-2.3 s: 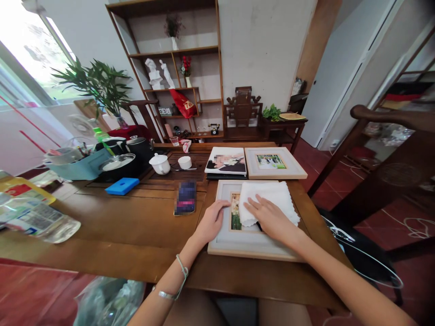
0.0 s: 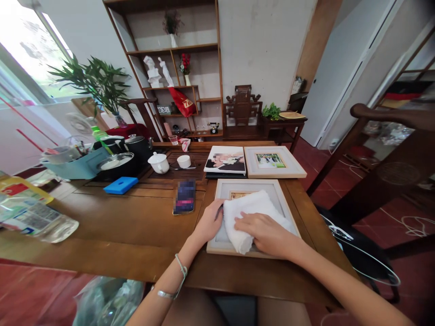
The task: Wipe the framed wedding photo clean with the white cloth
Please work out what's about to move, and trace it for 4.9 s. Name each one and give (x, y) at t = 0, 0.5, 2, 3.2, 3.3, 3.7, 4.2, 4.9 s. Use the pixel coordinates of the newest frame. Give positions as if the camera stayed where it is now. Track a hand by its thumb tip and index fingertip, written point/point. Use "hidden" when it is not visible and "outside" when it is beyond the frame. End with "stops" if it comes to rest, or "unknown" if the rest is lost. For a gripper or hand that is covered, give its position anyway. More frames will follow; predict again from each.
white cloth: (253, 213) (253, 210) (271, 205) (271, 234) (265, 245) (262, 201) (261, 214) (268, 185)
right hand: (257, 234)/(235, 232) (253, 231)/(234, 226) (279, 218)/(260, 213) (271, 246)/(258, 244) (271, 272)/(252, 268) (266, 221)/(246, 204) (274, 223)/(249, 220) (272, 197)/(253, 189)

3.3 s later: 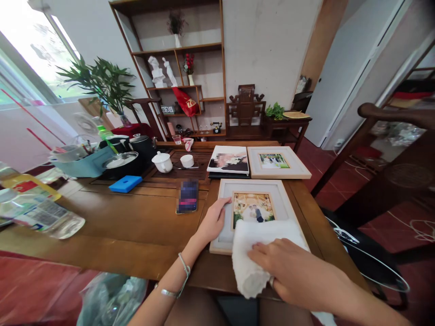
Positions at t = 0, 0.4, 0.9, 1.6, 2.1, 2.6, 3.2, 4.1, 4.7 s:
white cloth: (269, 246) (265, 202) (265, 215) (272, 186) (265, 233) (274, 190) (276, 192) (274, 197) (264, 199)
right hand: (275, 274)/(256, 270) (270, 222)/(249, 205) (278, 225)/(253, 221) (276, 198)/(256, 189) (270, 247)/(252, 245) (280, 205)/(268, 197) (277, 207)/(262, 191) (273, 213)/(257, 197) (269, 217)/(249, 203)

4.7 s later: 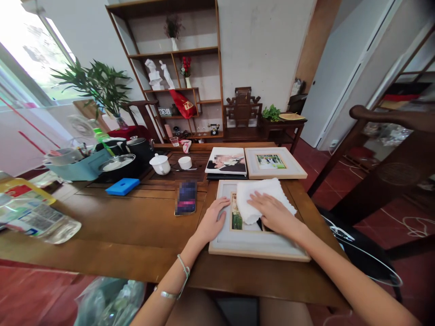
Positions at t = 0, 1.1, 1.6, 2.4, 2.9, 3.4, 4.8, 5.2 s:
white cloth: (262, 198) (253, 223) (264, 199) (264, 201) (252, 212) (250, 216) (243, 183) (260, 232)
right hand: (266, 216)/(247, 204) (259, 243)/(243, 237) (264, 214)/(253, 208) (265, 217)/(253, 213) (257, 229)/(243, 223) (257, 234)/(242, 232) (244, 195)/(233, 190) (264, 242)/(253, 246)

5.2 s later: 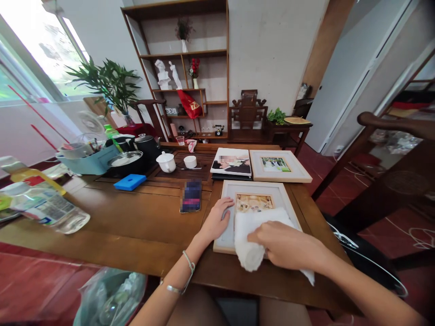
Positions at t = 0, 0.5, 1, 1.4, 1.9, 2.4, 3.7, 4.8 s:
white cloth: (265, 233) (259, 224) (267, 196) (266, 211) (273, 202) (266, 212) (266, 212) (275, 199)
right hand: (268, 242)/(258, 246) (260, 241)/(247, 236) (268, 207)/(254, 203) (264, 225)/(254, 226) (274, 213)/(262, 215) (267, 228)/(256, 228) (271, 224)/(255, 222) (272, 213)/(257, 201)

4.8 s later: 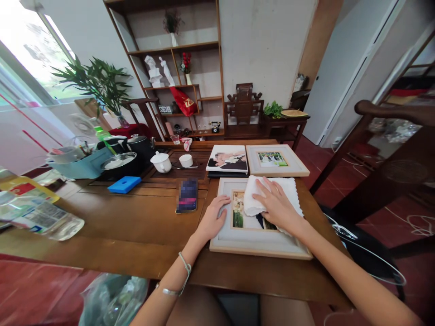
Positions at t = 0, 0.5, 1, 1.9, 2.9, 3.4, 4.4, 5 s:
white cloth: (272, 195) (256, 229) (266, 205) (270, 192) (263, 192) (255, 213) (256, 208) (255, 212)
right hand: (269, 209)/(254, 198) (268, 247)/(235, 237) (268, 223)/(249, 210) (266, 204)/(254, 195) (266, 206)/(248, 195) (258, 230)/(241, 229) (265, 222)/(244, 220) (257, 227)/(241, 223)

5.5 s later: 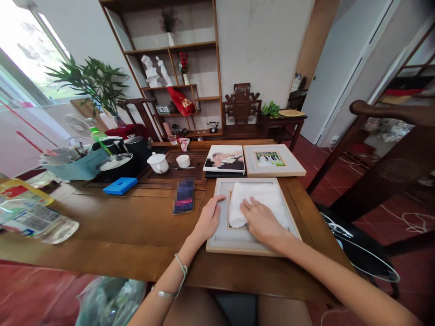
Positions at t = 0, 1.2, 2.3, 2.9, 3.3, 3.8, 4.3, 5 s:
white cloth: (257, 202) (273, 235) (268, 204) (275, 183) (251, 218) (228, 182) (252, 194) (273, 186)
left hand: (219, 205)/(226, 197) (219, 207)/(226, 199) (219, 208)/(227, 199) (220, 208)/(227, 199) (219, 209)/(227, 200) (218, 209)/(227, 210) (218, 206)/(226, 203) (219, 211)/(227, 205)
right hand: (255, 220)/(242, 209) (271, 243)/(260, 244) (269, 217)/(253, 214) (278, 194)/(266, 181) (269, 222)/(248, 219) (237, 192)/(219, 187) (254, 208)/(237, 193) (274, 198)/(258, 185)

